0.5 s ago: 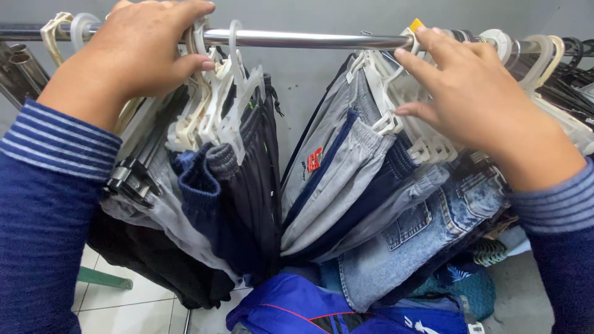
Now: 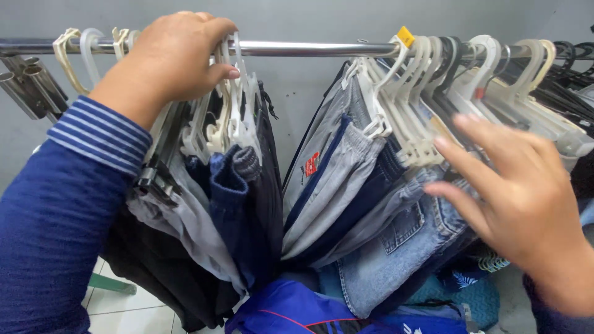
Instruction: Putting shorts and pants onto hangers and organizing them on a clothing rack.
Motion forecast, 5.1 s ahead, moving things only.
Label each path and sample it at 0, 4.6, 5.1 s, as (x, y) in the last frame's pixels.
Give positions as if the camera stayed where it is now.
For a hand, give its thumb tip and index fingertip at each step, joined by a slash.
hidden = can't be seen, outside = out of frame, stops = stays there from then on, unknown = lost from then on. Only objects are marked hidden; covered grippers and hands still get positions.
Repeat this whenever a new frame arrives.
white plastic clip hanger: (469, 320) (469, 320) outside
black drawstring pants on a hanger: (148, 264) (129, 242) (127, 270)
bunch of blue and gray pants on hangers: (227, 195) (258, 211) (258, 211)
left hand: (235, 69)/(227, 30) (90, 152)/(73, 119) (113, 143)/(96, 117)

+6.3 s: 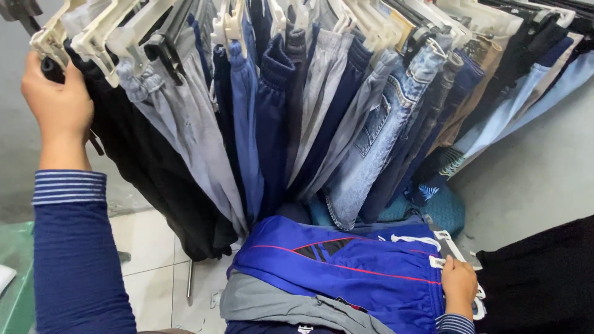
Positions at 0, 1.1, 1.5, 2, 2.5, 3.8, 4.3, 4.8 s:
blue track pants with red piping: (343, 269) (341, 267) (343, 265) (343, 260) (342, 260) (327, 271) (341, 282) (332, 257)
white plastic clip hanger: (455, 274) (452, 272) (451, 275) (458, 283) (463, 280) (520, 282) (417, 254) (371, 202)
black drawstring pants on a hanger: (135, 158) (129, 144) (144, 147) (146, 161) (137, 156) (151, 178) stops
left hand: (70, 63)/(61, 48) (127, 154)/(119, 157) (148, 159)/(127, 120) outside outside unknown
right hand: (449, 258)/(451, 263) (451, 261)/(452, 265) (452, 258)/(454, 264) (452, 257)/(453, 262) (452, 257)/(453, 262) (428, 252)/(432, 251) (395, 240)/(400, 227) (441, 238)/(444, 226)

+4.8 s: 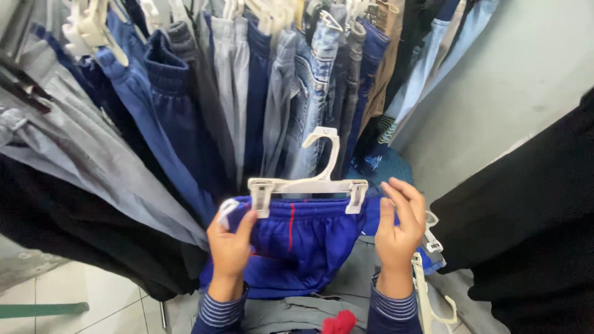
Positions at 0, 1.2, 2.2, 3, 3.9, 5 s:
blue track pants with red piping: (297, 246) (296, 264) (293, 268) (293, 275) (284, 265) (269, 252)
white plastic clip hanger: (311, 184) (313, 219) (339, 228) (315, 222) (283, 220) (382, 219)
left hand: (255, 215)/(249, 203) (257, 240)/(250, 221) (299, 252)/(299, 238) (295, 257)/(299, 237) (249, 245)/(244, 229) (240, 229)/(234, 216)
right hand: (382, 200)/(382, 187) (365, 230)/(365, 220) (319, 234)/(318, 223) (310, 238)/(311, 216) (334, 229)/(330, 217) (418, 233)/(418, 233)

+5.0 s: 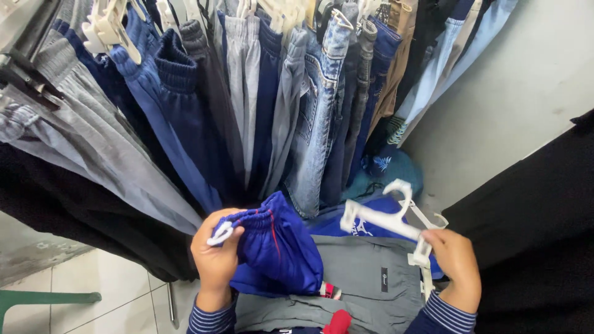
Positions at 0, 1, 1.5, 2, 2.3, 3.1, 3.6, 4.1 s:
blue track pants with red piping: (274, 250) (304, 257) (233, 85) (283, 125) (285, 158) (290, 182) (308, 234) (298, 260)
white plastic clip hanger: (388, 221) (384, 261) stops
left hand: (245, 226)/(239, 213) (269, 293)/(286, 259) unknown
right hand: (425, 236)/(425, 237) (344, 255)/(342, 242) outside outside (443, 25)/(435, 2) (425, 109)/(438, 90) (392, 185)/(393, 169) (314, 258)/(312, 225)

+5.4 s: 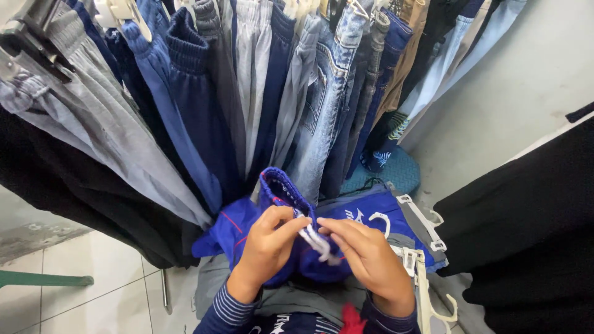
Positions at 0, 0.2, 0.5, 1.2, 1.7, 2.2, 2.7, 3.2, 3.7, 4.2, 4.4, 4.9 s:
blue track pants with red piping: (292, 237) (300, 239) (298, 242) (299, 249) (296, 251) (294, 249) (298, 250) (296, 252) (294, 255) (307, 238) (312, 218) (297, 78)
left hand: (296, 232)/(306, 219) (287, 241)/(306, 229) (279, 252)/(287, 247) (277, 257)/(279, 256) (272, 258)/(276, 259) (268, 257)/(275, 255) (263, 259)/(281, 256) (268, 261)/(281, 259) (260, 265)/(277, 261) (235, 215)/(253, 206) (253, 185)/(242, 178) outside
right hand: (336, 245)/(320, 226) (344, 254)/(309, 233) (321, 252)/(317, 220) (324, 271)/(321, 232) (320, 268)/(317, 235) (322, 266)/(317, 235) (325, 265)/(322, 234) (324, 267)/(321, 236) (322, 272)/(317, 239) (382, 226)/(383, 216) (410, 193)/(410, 182) (478, 23)/outside

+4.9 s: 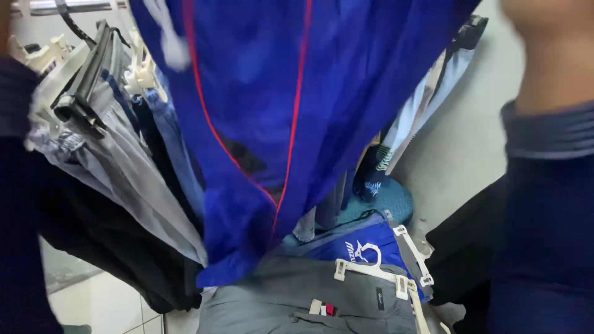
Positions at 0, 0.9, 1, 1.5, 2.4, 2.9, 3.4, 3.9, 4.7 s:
blue track pants with red piping: (278, 121) (322, 217) (327, 225) (305, 240) (326, 249) (297, 244) (305, 252) (302, 262) (300, 308)
left hand: (183, 17)/(179, 6) (237, 127)/(245, 118) (239, 150)/(254, 136) (271, 186)/(274, 167) (284, 212)/(288, 195) (214, 201)/(215, 181) (243, 227)/(240, 211) (234, 235)/(232, 225) (261, 278)/(265, 270)
right hand: (421, 73)/(438, 45) (428, 161)/(450, 133) (426, 173)/(451, 153) (389, 162)/(410, 142) (412, 199)/(426, 162) (395, 192)/(401, 166) (387, 213)/(390, 184) (382, 228)/(384, 207) (355, 287)/(353, 267)

